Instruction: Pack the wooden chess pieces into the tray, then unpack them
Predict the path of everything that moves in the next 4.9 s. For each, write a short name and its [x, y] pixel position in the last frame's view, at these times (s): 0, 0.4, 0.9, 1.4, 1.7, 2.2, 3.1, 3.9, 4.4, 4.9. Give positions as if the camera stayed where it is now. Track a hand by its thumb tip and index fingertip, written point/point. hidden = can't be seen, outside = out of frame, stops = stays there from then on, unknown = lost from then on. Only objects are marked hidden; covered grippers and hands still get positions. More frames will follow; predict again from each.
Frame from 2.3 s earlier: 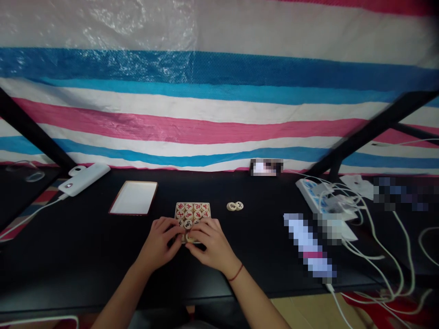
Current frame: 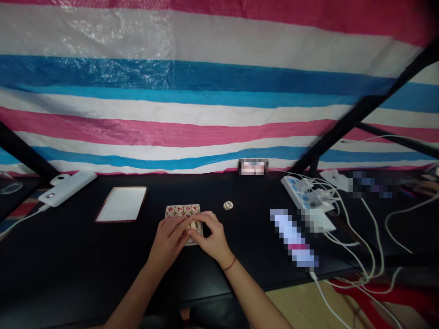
stack of black-marked wooden chess pieces: [195, 225] [205, 214] [205, 214] [205, 215] [205, 215] [206, 215] [188, 236] stops
stack of black-marked wooden chess pieces: [228, 205] [228, 205] [228, 205] [228, 205] [228, 205] [228, 205] [228, 205] [226, 207] [202, 236] [200, 239]
left hand: [187, 229]/[194, 217] [179, 230]/[180, 225] [192, 242]/[192, 241] [191, 240]/[194, 240] [190, 238]/[191, 241] [189, 238]/[189, 243] [181, 234]/[186, 230] [195, 237]/[192, 234] [194, 243]/[192, 229] [194, 248]/[196, 236]
right hand: [189, 229]/[190, 219] [203, 216]/[204, 210] [203, 217]/[203, 210] [203, 217]/[203, 211] [203, 217]/[203, 211] [204, 217]/[204, 210] [186, 244]/[190, 239] [224, 207]/[224, 202] [198, 241]/[198, 231] [195, 245]/[193, 235]

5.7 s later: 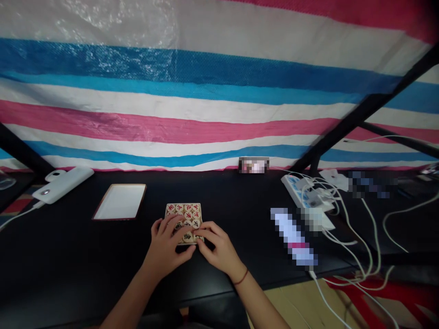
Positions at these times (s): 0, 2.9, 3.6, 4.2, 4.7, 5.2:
Chinese chess box lid: [120, 202] [120, 202] [119, 202] [180, 215] [183, 221] [183, 204]
left hand: [189, 240]/[192, 230] [180, 235]/[181, 220] [138, 213]/[136, 209] [157, 223]/[159, 211] [165, 230]/[164, 220] [169, 212]/[169, 201]

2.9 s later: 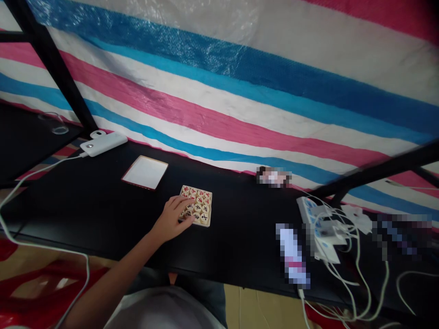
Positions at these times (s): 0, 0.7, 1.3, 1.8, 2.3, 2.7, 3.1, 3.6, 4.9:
Chinese chess box lid: [145, 173] [145, 171] [196, 198] [194, 204] [197, 190] stops
left hand: [190, 215]/[195, 203] [159, 185]/[157, 181] [178, 198]/[178, 189] [178, 207]/[178, 199] [184, 193]/[185, 183] [177, 174]/[175, 183] [178, 180]/[174, 187] stops

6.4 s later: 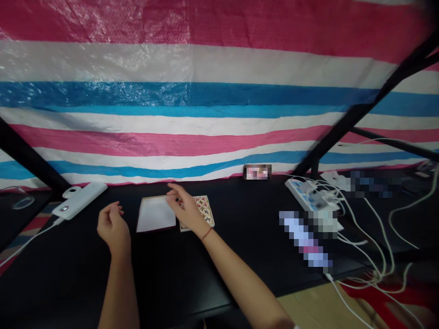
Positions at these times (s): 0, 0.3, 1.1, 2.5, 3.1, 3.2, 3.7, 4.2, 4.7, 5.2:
red-marked wooden chess piece: hidden [183, 202] [183, 202] [179, 207] [178, 205] [178, 205] [179, 206] [195, 203] [218, 197] [218, 196]
left hand: [113, 207]/[118, 201] [158, 205]/[161, 202] [168, 210]/[168, 207] [170, 215]/[175, 206] [172, 201]/[174, 200] [176, 201]/[175, 202] [179, 205]/[178, 204] [196, 207]/[195, 206] [176, 203]/[174, 206] [177, 204]/[175, 207]
right hand: [168, 198]/[166, 185] [213, 198]/[209, 196] [211, 205]/[206, 201] [208, 212]/[201, 206] [206, 210]/[200, 204] [206, 210]/[200, 204] [205, 211]/[200, 204] [196, 211]/[193, 203] [218, 199]/[216, 195] [204, 205]/[201, 206]

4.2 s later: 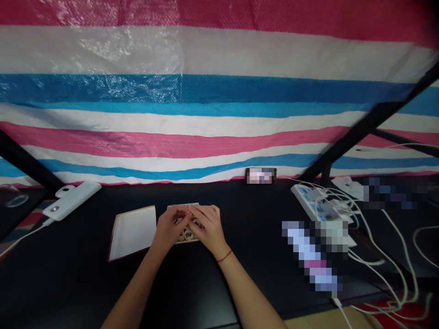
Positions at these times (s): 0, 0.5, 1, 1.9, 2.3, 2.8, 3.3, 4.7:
red-marked wooden chess piece: [187, 211] [216, 203] [211, 201] stops
red-marked wooden chess piece: hidden hidden hidden [177, 203] [208, 197] stops
left hand: [190, 214]/[189, 213] [169, 208]/[168, 210] [171, 209]/[170, 211] [177, 205]/[178, 201] [185, 209]/[184, 200] [173, 207]/[176, 202] [173, 207]/[175, 203] [174, 212]/[177, 209]
right hand: [189, 219]/[186, 211] [215, 205]/[214, 200] [200, 211]/[197, 212] [197, 211]/[200, 201] [209, 203]/[207, 194] [214, 203]/[213, 197] stops

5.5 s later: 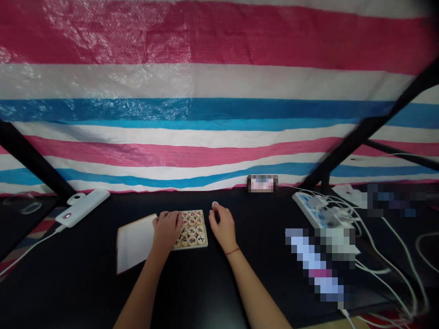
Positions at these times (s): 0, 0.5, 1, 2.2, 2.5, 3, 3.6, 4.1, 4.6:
red-marked wooden chess piece: hidden hidden [179, 215] [222, 208] stops
red-marked wooden chess piece: hidden hidden [184, 211] [189, 215] [191, 216] [195, 218] [225, 203] [221, 205] [221, 205]
left hand: [179, 216]/[181, 216] [183, 215]/[184, 213] [186, 211]/[187, 207] [192, 218]/[189, 211] [194, 219]/[192, 211] [194, 222]/[195, 214] [192, 221]/[194, 210] stops
right hand: [212, 211]/[210, 207] [204, 215]/[202, 213] [207, 215]/[206, 210] [223, 210]/[223, 209] [222, 209]/[222, 207] [205, 215]/[204, 211] [223, 206]/[224, 204] stops

